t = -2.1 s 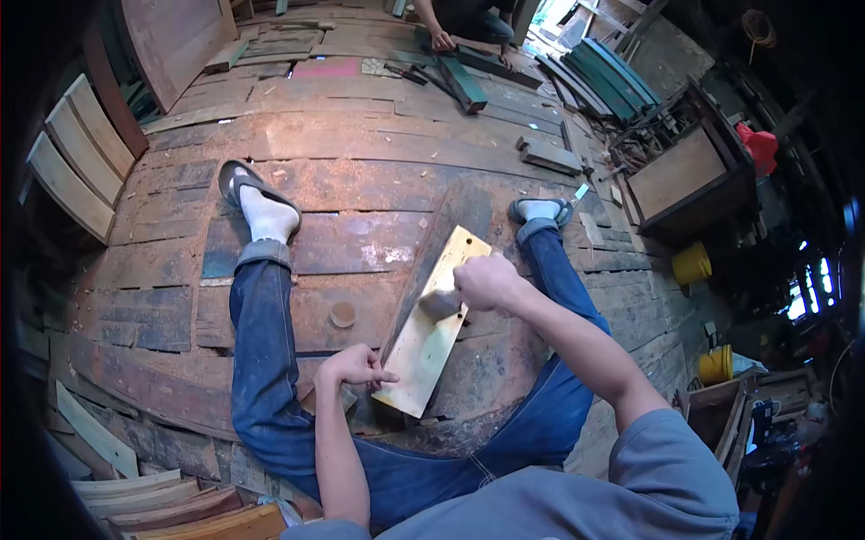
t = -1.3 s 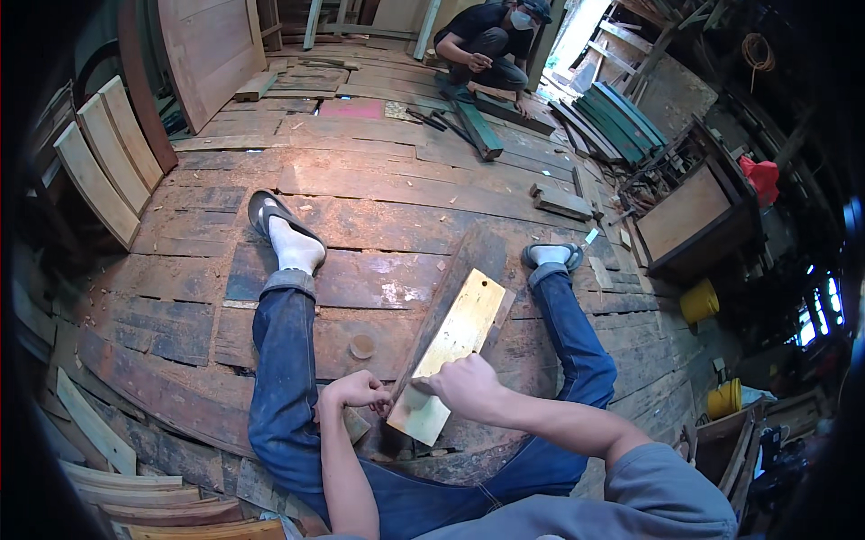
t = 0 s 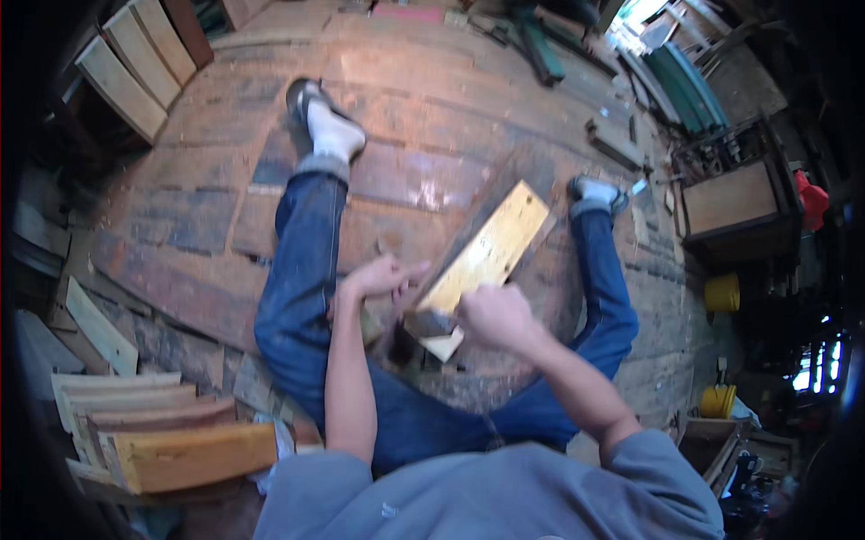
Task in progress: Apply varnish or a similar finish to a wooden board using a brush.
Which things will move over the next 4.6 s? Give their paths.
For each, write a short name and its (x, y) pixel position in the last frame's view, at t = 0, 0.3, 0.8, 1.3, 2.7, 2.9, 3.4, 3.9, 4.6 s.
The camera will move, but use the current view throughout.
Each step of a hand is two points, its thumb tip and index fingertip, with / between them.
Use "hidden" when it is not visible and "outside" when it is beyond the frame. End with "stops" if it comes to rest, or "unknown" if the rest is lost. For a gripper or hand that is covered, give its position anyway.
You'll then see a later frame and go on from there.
paintbrush with wooden handle: (439, 323) (504, 260) (424, 331) (499, 234) (476, 313) (452, 354) (524, 269) (474, 328) (532, 250)
right hand: (471, 320)/(474, 318) (517, 257)/(528, 257) (446, 349)/(451, 353) (517, 229)/(519, 233) (496, 336)/(499, 340) (477, 374)/(481, 371) (551, 269)/(555, 269) (500, 349)/(502, 349) (554, 255)/(560, 254)

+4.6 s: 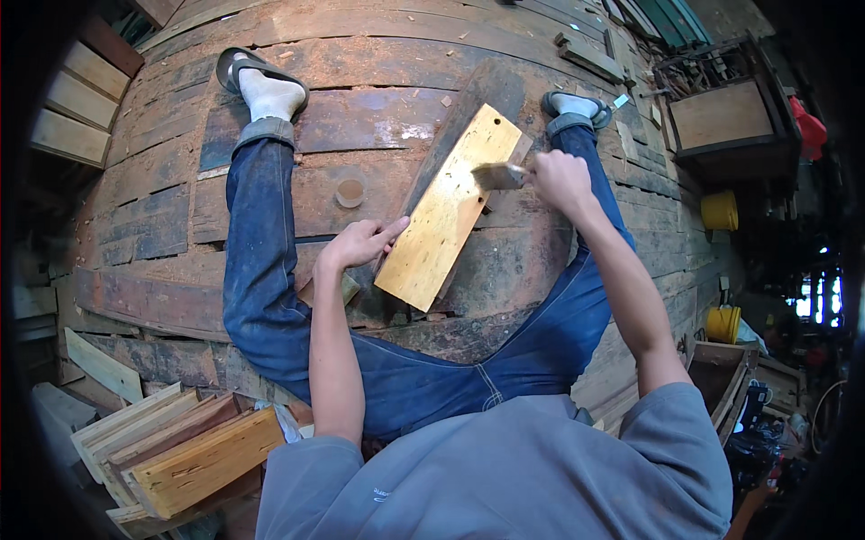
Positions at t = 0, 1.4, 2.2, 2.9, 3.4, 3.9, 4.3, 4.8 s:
paintbrush with wooden handle: (507, 175) (494, 110) (515, 128) (471, 168) (499, 115) (465, 197) (536, 134) (490, 198)
right hand: (533, 178)/(540, 176) (507, 110)/(508, 111) (531, 125)/(534, 115) (494, 184)/(498, 186) (520, 111)/(519, 103) (492, 204)/(497, 206) (553, 135)/(556, 135) (520, 199)/(514, 200)

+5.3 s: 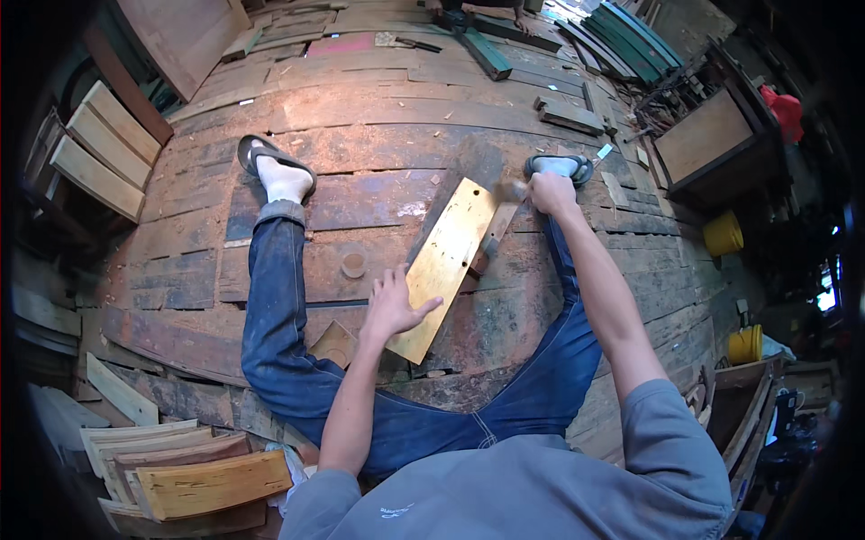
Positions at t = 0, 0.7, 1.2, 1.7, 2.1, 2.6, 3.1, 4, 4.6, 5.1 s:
yellow wooden board with holes: (438, 270) (441, 260) (437, 253) (455, 262) (453, 264) (450, 261) (449, 259) (436, 253) stops
paintbrush with wooden handle: (516, 190) (493, 256) (500, 255) (525, 227) (503, 220) (492, 272) (511, 208) (507, 274) (504, 274) (502, 217)
left hand: (439, 303)/(400, 265) (424, 324)/(406, 256) (436, 317)/(405, 265) (452, 334)/(420, 265) (445, 331)/(424, 263) (444, 331)/(426, 262) (445, 332)/(425, 264) (429, 318)/(400, 268) (417, 308)/(411, 267) (429, 304)/(425, 268)
right hand: (531, 196)/(532, 196) (509, 278)/(506, 273) (517, 274)/(515, 270) (552, 254)/(550, 242) (524, 237)/(522, 230) (527, 273)/(512, 270) (531, 222)/(531, 222) (525, 292)/(518, 286) (522, 292)/(514, 285) (526, 244)/(524, 229)

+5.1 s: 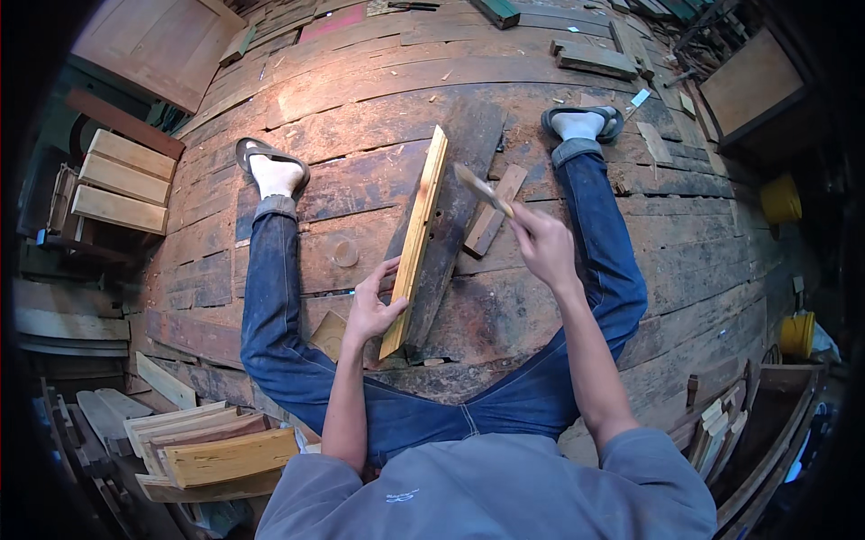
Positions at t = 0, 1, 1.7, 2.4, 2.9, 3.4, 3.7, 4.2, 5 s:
paintbrush with wooden handle: (487, 193) (471, 145) (482, 262) (481, 144) (480, 180) (471, 169) (493, 144) (438, 257) (444, 208)
left hand: (405, 298)/(402, 259) (402, 300)/(400, 260) (379, 292)/(384, 258) (390, 289)/(378, 254) (396, 289)/(392, 253) stops
right hand: (518, 223)/(516, 205) (502, 158)/(499, 154) (510, 280)/(503, 265) (505, 158)/(497, 149) (514, 183)/(505, 176) (504, 173)/(496, 165) (515, 155)/(516, 152) (469, 252)/(471, 246) (455, 222)/(459, 229)

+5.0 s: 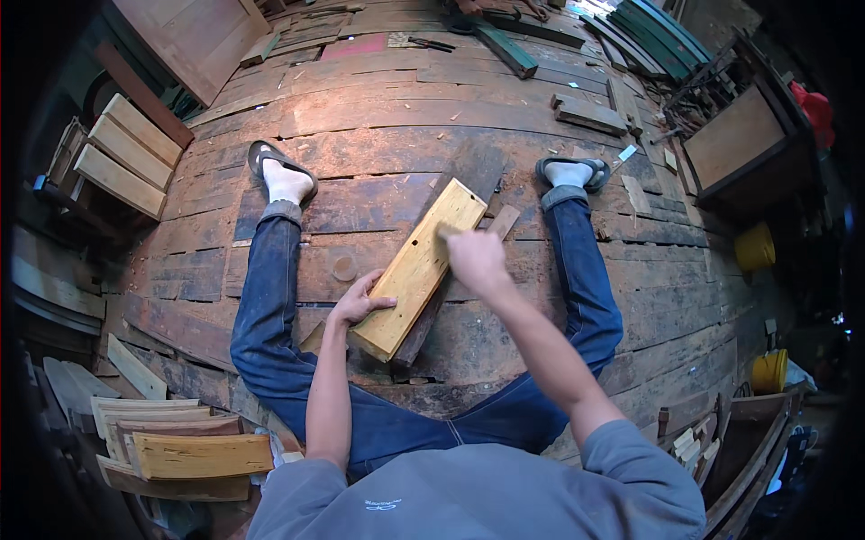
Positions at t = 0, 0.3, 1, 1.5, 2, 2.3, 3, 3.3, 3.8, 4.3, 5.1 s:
yellow wooden board with holes: (418, 269) (417, 267) (421, 267) (419, 270) (426, 272) (425, 273) (422, 274) (427, 274) (431, 258) (446, 263) (435, 266)
paintbrush with wooden handle: (449, 234) (440, 261) (459, 222) (490, 209) (460, 220) (477, 186) (472, 213) (494, 193) (520, 238) (489, 265) (428, 367)
left hand: (397, 303)/(396, 274) (396, 305)/(396, 276) (394, 308)/(394, 280) (403, 306)/(402, 277) (412, 306)/(407, 275) (413, 305)/(408, 275) (413, 306)/(407, 273) (414, 306)/(408, 275) (411, 306)/(411, 271) (425, 310)/(424, 280) (423, 293)/(421, 277)
right hand: (458, 247)/(460, 254) (466, 261)/(467, 252) (471, 238)/(471, 246) (509, 203)/(513, 198) (481, 212)/(481, 206) (490, 184)/(498, 178) (487, 211)/(488, 202) (515, 205)/(515, 197) (530, 264)/(525, 266) (493, 276)/(486, 281) (448, 387)/(457, 385)

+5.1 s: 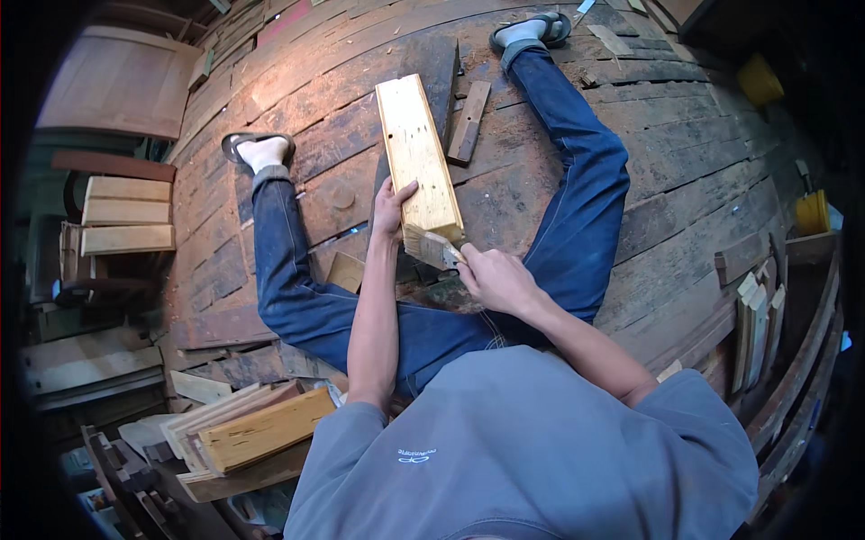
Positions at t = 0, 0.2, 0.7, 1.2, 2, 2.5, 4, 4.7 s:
yellow wooden board with holes: (419, 157) (429, 155) (436, 150) (431, 149) (430, 147) stops
paintbrush with wooden handle: (438, 250) (459, 247) (527, 218) (467, 260) (497, 246) (490, 262) (505, 223) (503, 222)
left hand: (416, 185)/(411, 173) (430, 175)/(423, 164) (447, 163)/(433, 157) (446, 162)/(431, 159) (444, 161)/(429, 158) (444, 160)/(425, 159) (435, 160)/(422, 157) (433, 166)/(417, 154)
right hand: (465, 264)/(475, 260) (485, 262)/(493, 259) (553, 253)/(557, 245) (499, 286)/(503, 274) (531, 274)/(513, 244) (523, 285)/(506, 253) (545, 248)/(528, 224) (549, 244)/(531, 220)

